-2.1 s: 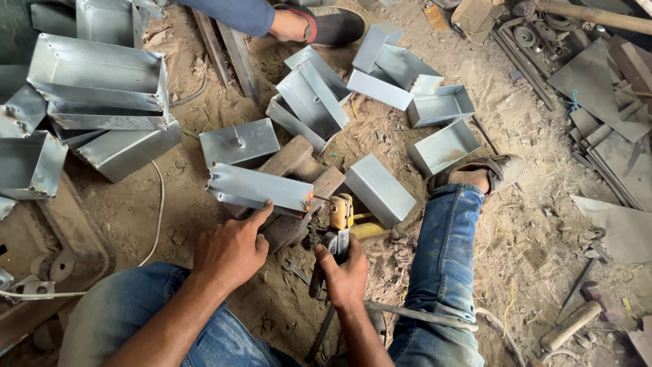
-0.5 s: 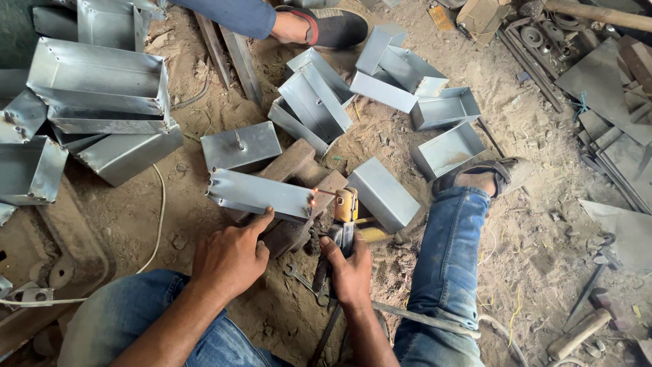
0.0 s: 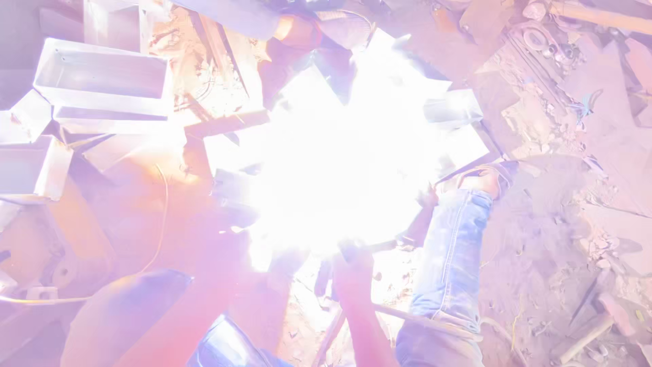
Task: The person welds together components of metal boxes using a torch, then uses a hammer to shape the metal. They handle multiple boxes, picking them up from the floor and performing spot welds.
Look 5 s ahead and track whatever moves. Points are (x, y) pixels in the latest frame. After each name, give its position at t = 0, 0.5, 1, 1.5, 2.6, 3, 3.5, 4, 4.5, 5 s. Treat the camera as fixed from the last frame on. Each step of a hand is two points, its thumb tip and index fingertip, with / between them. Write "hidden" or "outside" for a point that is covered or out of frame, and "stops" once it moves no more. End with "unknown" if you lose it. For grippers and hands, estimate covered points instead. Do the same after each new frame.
open rectangular sheet-metal box: (255, 194) (263, 191) (253, 184) (270, 160) (263, 188) (269, 189) (272, 186) (303, 181) (282, 193) (281, 196)
yellow welding electrode holder: (357, 224) (375, 221) (376, 224) (381, 224) (375, 230) (375, 229) (538, 250) (489, 349) hidden hidden
small metal-handled ball-peen hammer: (332, 328) (332, 328) (332, 328) (332, 328) (332, 328) (332, 328) (332, 328) (332, 328) (332, 328) (353, 295)
left hand: (261, 247)/(271, 208) (264, 239)/(274, 208) (263, 224)/(264, 198) (275, 161)/(274, 145) (266, 207)/(274, 212) (286, 188)/(291, 181) (280, 210)/(291, 176) (305, 187)/(301, 184) (285, 172)/(284, 155) (282, 169)/(278, 166)
right hand: (330, 246)/(334, 234) (353, 236)/(357, 235) (354, 242)/(364, 232) (357, 240)/(364, 235) (353, 248)/(360, 241) (354, 248)/(360, 243) (490, 258)/(509, 260) (490, 365)/(500, 362) (488, 318)/(496, 309) (344, 295)/(358, 295)

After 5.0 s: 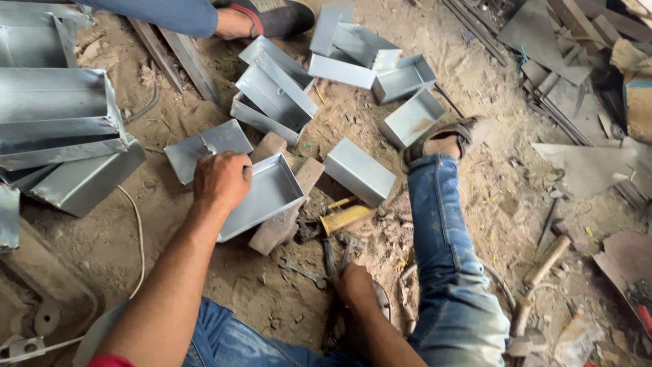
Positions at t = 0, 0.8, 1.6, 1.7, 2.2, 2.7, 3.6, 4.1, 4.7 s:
open rectangular sheet-metal box: (255, 197) (270, 191) (284, 184) (284, 180) (277, 188) (267, 201) (268, 208) (274, 200) (288, 188)
small metal-handled ball-peen hammer: (341, 277) (342, 267) (356, 258) (357, 253) (359, 239) (364, 231) (337, 215) (369, 226) (417, 216)
left hand: (251, 170)/(247, 167) (256, 164)/(253, 162) (268, 182)/(267, 186) (267, 179)/(267, 182) (256, 164)/(250, 166) (248, 174)/(244, 180) (256, 177)/(257, 184) (256, 171)/(252, 177) (258, 176)/(257, 171)
right hand: (335, 280)/(347, 277) (331, 275)/(344, 277) (355, 250)/(350, 258) (358, 249)/(351, 255) (360, 243)/(352, 245) (367, 239)/(355, 238) (346, 231)/(342, 219) (371, 240)/(364, 234) (398, 248)/(383, 237)

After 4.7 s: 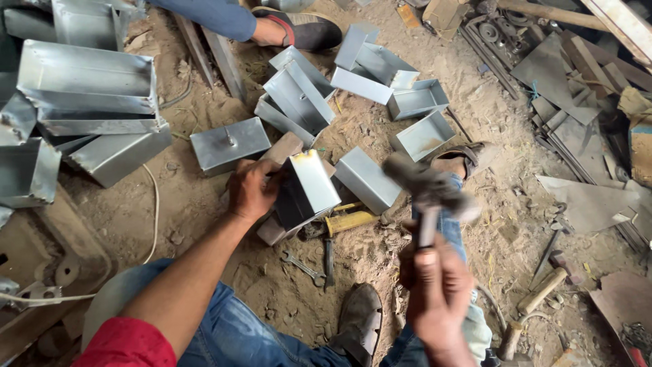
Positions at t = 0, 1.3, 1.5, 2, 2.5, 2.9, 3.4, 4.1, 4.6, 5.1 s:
open rectangular sheet-metal box: (304, 190) (301, 195) (304, 194) (280, 207) (271, 206) (269, 200) (291, 194) (257, 209) (263, 189) (266, 191)
small metal-handled ball-peen hammer: (428, 222) (360, 235) (382, 227) (366, 246) (349, 249) (334, 255) (333, 244) (357, 232) (347, 232) (337, 196)
left hand: (277, 176)/(276, 171) (280, 177)/(278, 175) (280, 178)/(278, 175) (276, 183)/(277, 177) (278, 184)/(281, 177) (292, 172)/(288, 175) (291, 192)/(292, 191) (265, 198)/(269, 190) (272, 181)/(275, 169) (276, 183)/(275, 170)
right hand: (409, 250)/(394, 240) (370, 256)/(360, 249) (379, 256)/(367, 244) (367, 269)/(357, 258) (354, 272)/(344, 266) (341, 274)/(333, 266) (341, 261)/(336, 259) (361, 255)/(350, 251) (353, 253)/(343, 245) (341, 212)/(333, 218)

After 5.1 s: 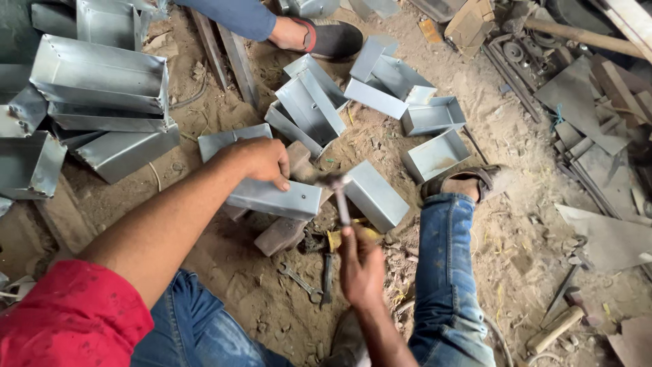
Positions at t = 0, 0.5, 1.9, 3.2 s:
small metal-handled ball-peen hammer: (342, 209) (339, 211) (339, 204) (339, 258)
left hand: (283, 190)/(282, 176) (278, 190)/(282, 178) (283, 205)/(288, 179) (281, 202)/(295, 168)
right hand: (345, 226)/(337, 231) (341, 232)/(337, 227) (344, 223)/(337, 229) (338, 288)/(339, 278)

